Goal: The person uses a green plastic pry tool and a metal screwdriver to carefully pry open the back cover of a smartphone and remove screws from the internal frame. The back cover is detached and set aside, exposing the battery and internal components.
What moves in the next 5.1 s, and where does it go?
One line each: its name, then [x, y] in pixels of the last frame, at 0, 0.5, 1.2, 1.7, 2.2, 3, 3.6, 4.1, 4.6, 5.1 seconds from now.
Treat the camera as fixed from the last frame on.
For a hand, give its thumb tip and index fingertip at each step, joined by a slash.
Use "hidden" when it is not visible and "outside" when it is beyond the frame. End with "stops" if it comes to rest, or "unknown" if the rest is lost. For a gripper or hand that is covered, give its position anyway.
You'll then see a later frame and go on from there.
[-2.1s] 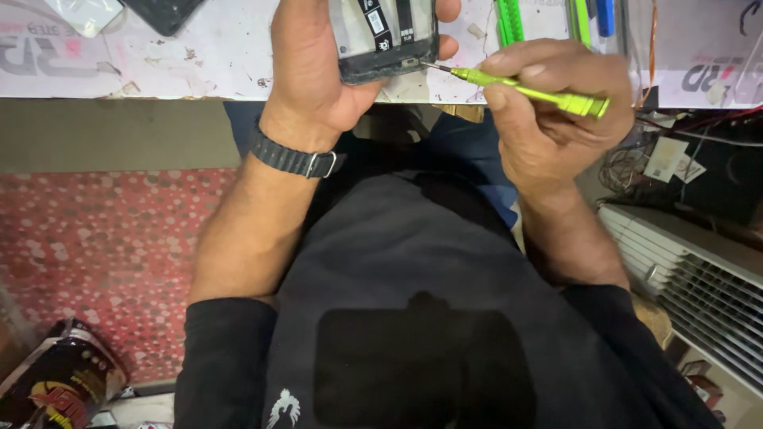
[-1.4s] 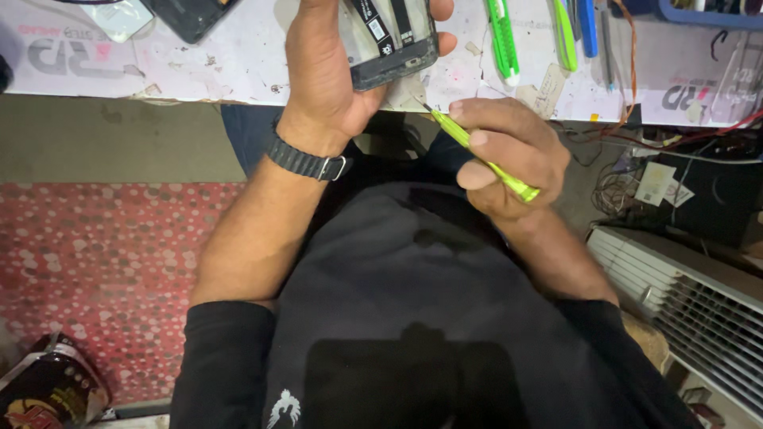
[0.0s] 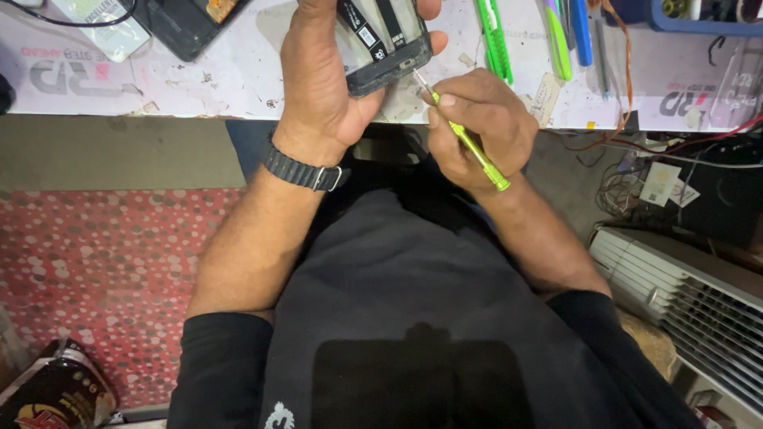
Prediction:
opened smartphone frame: [379, 32] [388, 7] outside [371, 17] [386, 37] outside outside outside outside outside
yellow-green precision screwdriver: [463, 133] [530, 88] [540, 4] stops
metal tweezers: hidden hidden hidden hidden hidden [446, 111] [435, 97] [441, 87] [419, 97] [437, 83]
left hand: outside outside outside outside [390, 46]/[400, 2] outside outside outside outside outside
right hand: [432, 100]/[452, 100] [521, 43]/[525, 31] outside unknown

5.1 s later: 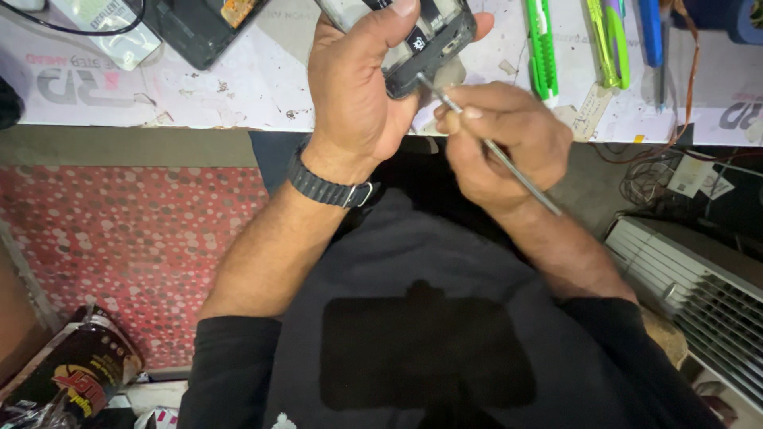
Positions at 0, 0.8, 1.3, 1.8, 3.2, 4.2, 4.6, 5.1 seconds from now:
opened smartphone frame: [408, 24] [415, 20] [411, 19] outside outside outside outside outside
metal tweezers: [490, 145] [492, 161] [504, 150] [534, 131] [559, 116] [575, 119] [581, 121] [571, 125]
left hand: [401, 5]/[415, 11] [413, 4]/outside [411, 8]/outside outside outside outside outside outside
right hand: [443, 119]/[465, 117] [456, 127]/[481, 127] [459, 120]/[490, 123] [487, 99]/[519, 98] [520, 85]/[554, 80] [529, 83]/[570, 81] stops

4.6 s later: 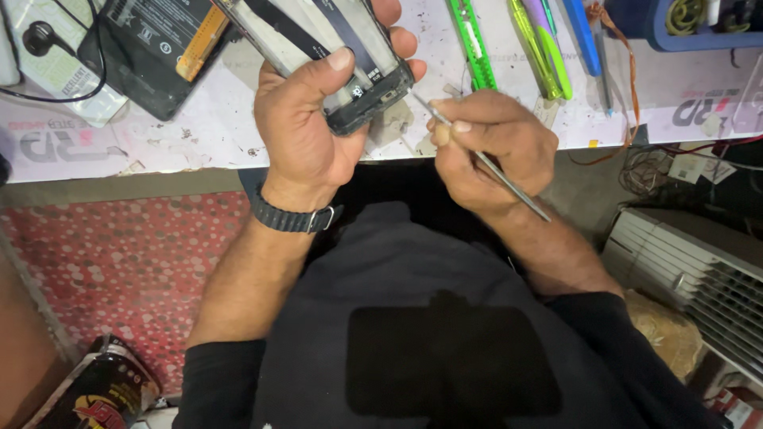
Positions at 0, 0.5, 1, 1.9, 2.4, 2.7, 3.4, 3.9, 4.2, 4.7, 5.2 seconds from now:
opened smartphone frame: [324, 40] [328, 42] [325, 47] [324, 56] [327, 69] [328, 71] [331, 75] [330, 81] [328, 77] [323, 77] [324, 84]
metal tweezers: [482, 156] [473, 160] [477, 152] [469, 162] [469, 160] [474, 164] [464, 177] [456, 188] [470, 177] [441, 194] [431, 199]
left hand: [343, 58]/[358, 15] [349, 58]/[363, 16] [346, 62]/[358, 17] [331, 61]/[349, 34] [332, 66]/[346, 49] [334, 69]/[349, 51] [337, 76]/[350, 46] [337, 81]/[349, 50] [335, 79]/[351, 46] [326, 75]/[341, 47] [319, 73]/[332, 52]
right hand: [438, 124]/[463, 124] [434, 125]/[462, 128] [436, 123]/[462, 125] [426, 132]/[450, 134] [423, 136]/[448, 135] [424, 139]/[449, 140] [419, 149]/[445, 151] [421, 152]/[450, 160] [420, 149]/[447, 156] [406, 155]/[430, 165] [393, 160]/[419, 175]

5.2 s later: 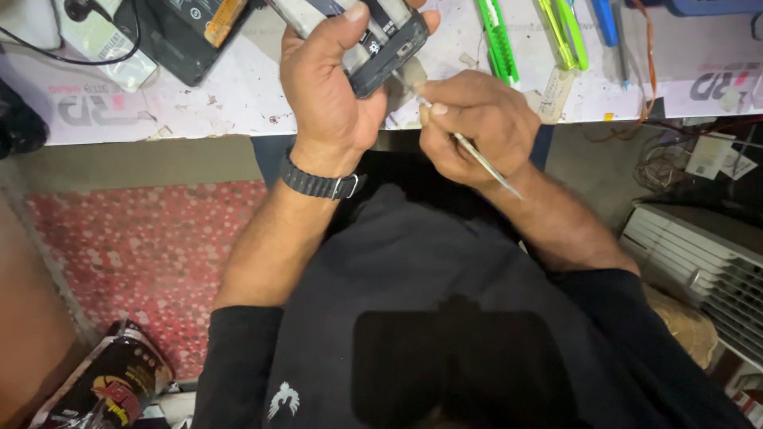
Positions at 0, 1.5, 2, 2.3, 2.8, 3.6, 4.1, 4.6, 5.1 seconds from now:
opened smartphone frame: [358, 21] [359, 21] [354, 19] [354, 21] [369, 23] [395, 40] [394, 32] [401, 33] [398, 26]
metal tweezers: [458, 135] [469, 126] [472, 127] [474, 125] [460, 127] [506, 143] [485, 159] [511, 139] [493, 152]
left hand: [354, 10]/outside [352, 12]/outside [350, 14]/outside [349, 12]/outside [361, 9]/outside [383, 26]/[391, 22] [388, 21]/[400, 9] [392, 23]/[404, 1] [389, 10]/[402, 4]
right hand: [420, 100]/[447, 107] [424, 99]/[453, 101] [427, 96]/[454, 99] [427, 94]/[454, 98] [422, 100]/[446, 102] [459, 110]/[483, 118] [460, 114]/[487, 124] [463, 108]/[493, 118] [457, 116]/[488, 129]

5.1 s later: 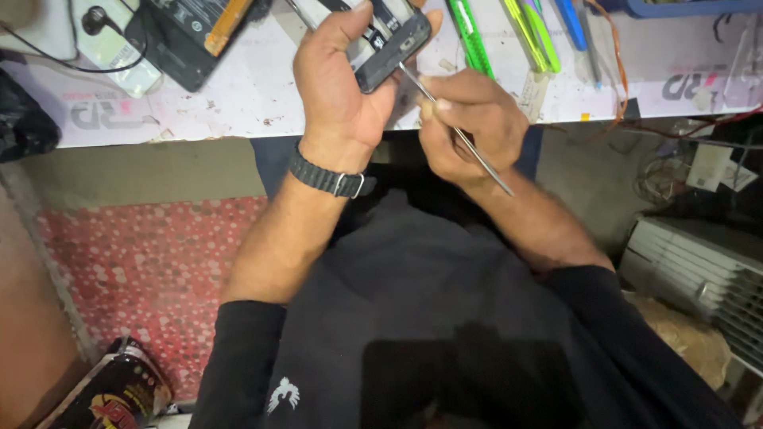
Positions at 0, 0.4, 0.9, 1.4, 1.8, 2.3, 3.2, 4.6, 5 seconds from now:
opened smartphone frame: [370, 20] [374, 22] [377, 23] [378, 33] [355, 32] [343, 30] [323, 50] [335, 58] [323, 39]
metal tweezers: [457, 129] [458, 121] [466, 116] [468, 123] [462, 121] [524, 119] [363, 133] [505, 116] [466, 133]
left hand: [360, 6]/[372, 0] [363, 12]/[362, 12] [366, 14]/[369, 10] [363, 16]/[369, 8] [352, 23]/outside [336, 23]/[362, 0] [297, 24]/[312, 16] [293, 26]/[348, 24] [337, 49]/[341, 11]
right hand: [423, 97]/[448, 104] [419, 96]/[439, 98] [430, 87]/[452, 94] [441, 91]/[463, 93] [420, 96]/[451, 93] [462, 100]/[469, 85] [374, 90]/[356, 72] [482, 88]/[437, 76] [416, 118]/[424, 109]

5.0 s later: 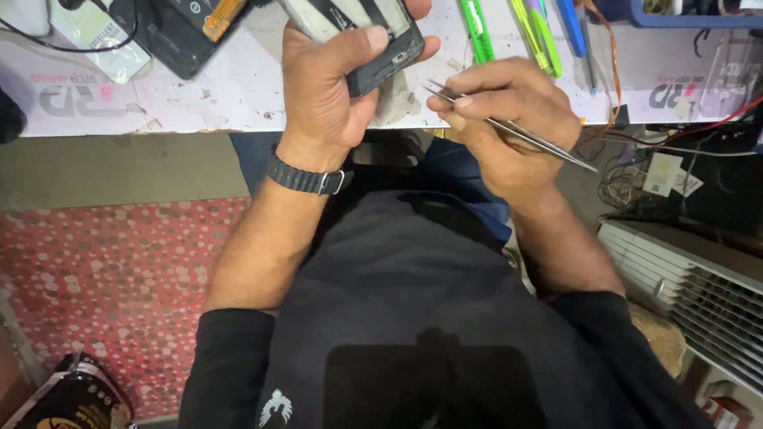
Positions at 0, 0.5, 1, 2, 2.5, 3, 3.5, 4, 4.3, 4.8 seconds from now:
opened smartphone frame: [360, 21] [361, 8] [364, 6] [372, 5] [373, 4] [354, 8] [361, 30] [378, 33] stops
metal tweezers: [510, 126] [500, 104] [508, 93] [519, 92] [591, 78] [461, 96] [409, 98] [487, 120] [465, 67] [502, 73]
left hand: [375, 34]/outside [389, 33]/outside [394, 31]/outside [401, 31]/outside [399, 33]/outside [389, 35]/outside [378, 14]/[377, 10] [375, 11]/[393, 1] [372, 8]/outside outside
right hand: [455, 111]/[468, 100] [448, 77]/[482, 75] [458, 66]/[490, 67] [470, 66]/[500, 67] [528, 65]/[539, 45] [425, 51]/[433, 36] [421, 62]/[429, 40] [463, 98]/[475, 86] [412, 71]/[436, 69] [444, 81]/[430, 82]

